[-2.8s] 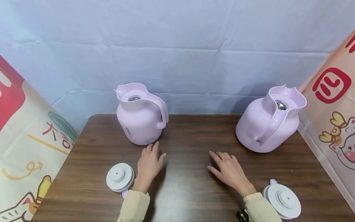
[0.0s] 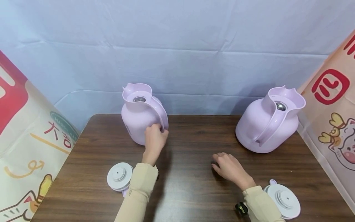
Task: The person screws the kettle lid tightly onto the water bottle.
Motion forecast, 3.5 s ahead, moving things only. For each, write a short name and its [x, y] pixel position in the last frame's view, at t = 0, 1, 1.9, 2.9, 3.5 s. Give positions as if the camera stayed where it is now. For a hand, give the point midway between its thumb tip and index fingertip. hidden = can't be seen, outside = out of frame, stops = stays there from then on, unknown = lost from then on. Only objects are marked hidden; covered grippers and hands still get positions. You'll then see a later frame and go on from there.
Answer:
lilac thermos jug: [143, 118] [157, 119] [175, 124] [188, 128] [188, 127]
left hand: [167, 133] [169, 143] [182, 154] [188, 159] [193, 158]
right hand: [218, 164] [216, 159] [218, 156] [220, 156] [235, 161]

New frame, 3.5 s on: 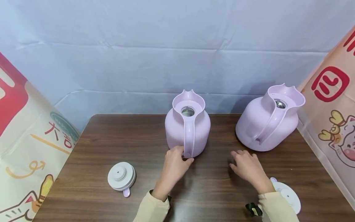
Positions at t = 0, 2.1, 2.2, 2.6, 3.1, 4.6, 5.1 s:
lilac and white thermos lid: [287, 197] hidden hidden hidden hidden [244, 147] [242, 141]

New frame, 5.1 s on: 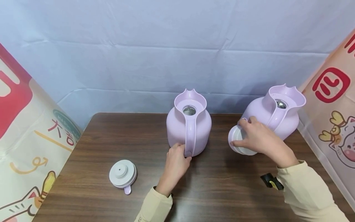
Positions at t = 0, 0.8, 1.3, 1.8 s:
lilac and white thermos lid: [243, 140] [237, 119] [228, 106] [217, 97]
right hand: [239, 135] [234, 114] [227, 102] [216, 92]

